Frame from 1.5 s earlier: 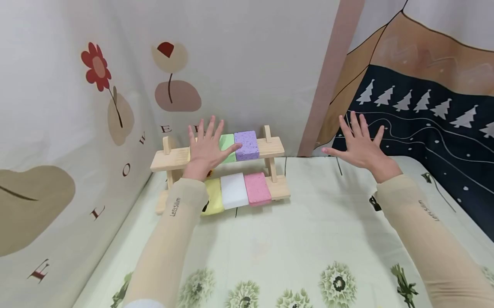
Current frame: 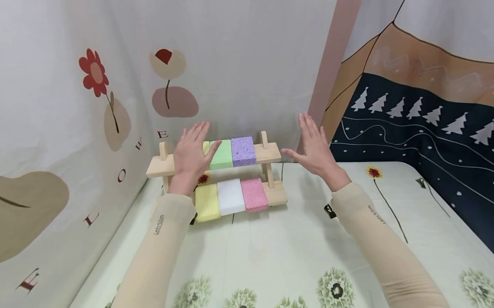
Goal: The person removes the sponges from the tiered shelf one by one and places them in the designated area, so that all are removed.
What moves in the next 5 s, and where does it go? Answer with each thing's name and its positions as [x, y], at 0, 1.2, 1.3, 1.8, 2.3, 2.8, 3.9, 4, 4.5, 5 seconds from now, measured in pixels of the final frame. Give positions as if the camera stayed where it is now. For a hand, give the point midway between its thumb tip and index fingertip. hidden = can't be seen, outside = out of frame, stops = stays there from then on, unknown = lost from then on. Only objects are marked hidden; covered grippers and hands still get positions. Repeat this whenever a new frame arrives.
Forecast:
purple sponge: [243, 151] [243, 151] [243, 151] [243, 151] [243, 150] [243, 149] [252, 152] [253, 152] [259, 155] [263, 155]
left hand: [207, 132] [174, 176] [172, 178] [166, 190] [158, 195] [158, 197] stops
right hand: [284, 132] [253, 146] [251, 148] [247, 150] [245, 153] [246, 153] [259, 154] [260, 155] [269, 156] [272, 157]

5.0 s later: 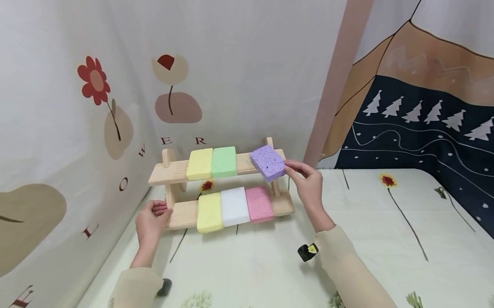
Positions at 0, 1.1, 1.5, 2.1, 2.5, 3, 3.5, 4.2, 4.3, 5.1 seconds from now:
purple sponge: [269, 163] [293, 154] [303, 159] [313, 170] [312, 179] [311, 182] [312, 182] [310, 183] [309, 183] [307, 186]
right hand: [278, 164] [307, 160] [317, 164] [325, 175] [322, 183] [321, 188] [320, 190] [320, 190] [320, 190] [327, 186]

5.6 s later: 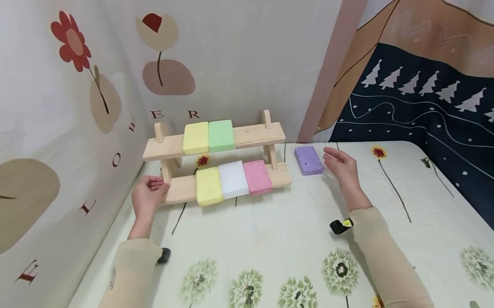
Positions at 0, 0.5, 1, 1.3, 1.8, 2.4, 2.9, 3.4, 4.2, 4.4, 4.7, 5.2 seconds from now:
green sponge: [222, 136] [222, 136] [222, 136] [222, 136] [222, 136] [222, 136] [221, 135] [225, 133] [229, 129] [232, 126] [239, 122] [258, 116]
right hand: [320, 151] [299, 148] [272, 145] [254, 139] [231, 136] [219, 141] [219, 143] [223, 138] [232, 132] [237, 130] [244, 126] [265, 121]

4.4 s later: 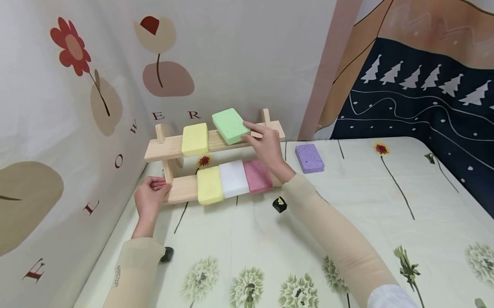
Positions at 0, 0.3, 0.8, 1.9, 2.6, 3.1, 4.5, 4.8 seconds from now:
green sponge: [231, 126] [238, 122] [257, 116] [320, 122] [333, 139] [331, 153] [331, 156] [329, 158]
right hand: [235, 129] [243, 125] [263, 120] [324, 126] [337, 143] [337, 153] [335, 161] [337, 157]

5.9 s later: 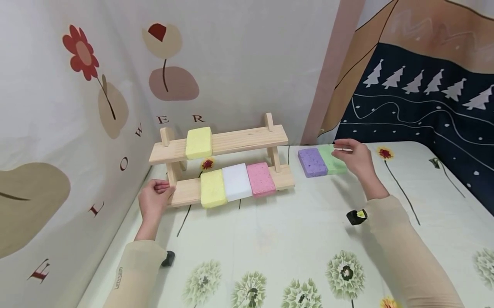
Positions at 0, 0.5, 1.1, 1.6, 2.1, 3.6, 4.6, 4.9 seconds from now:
yellow sponge: [199, 143] [199, 143] [199, 143] [199, 143] [199, 143] [197, 145] [209, 146] [213, 147]
right hand: [329, 147] [307, 143] [270, 140] [239, 146] [217, 145] [202, 144] [215, 147] [221, 148]

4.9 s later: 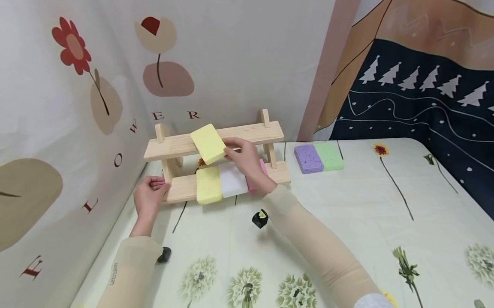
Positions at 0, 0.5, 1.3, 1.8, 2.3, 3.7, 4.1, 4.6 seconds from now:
yellow sponge: [208, 144] [218, 146] [238, 148] [259, 142] [288, 134] [346, 141] [352, 147] [350, 153]
right hand: [216, 145] [225, 147] [247, 150] [270, 145] [298, 139] [357, 146] [361, 151] [359, 156]

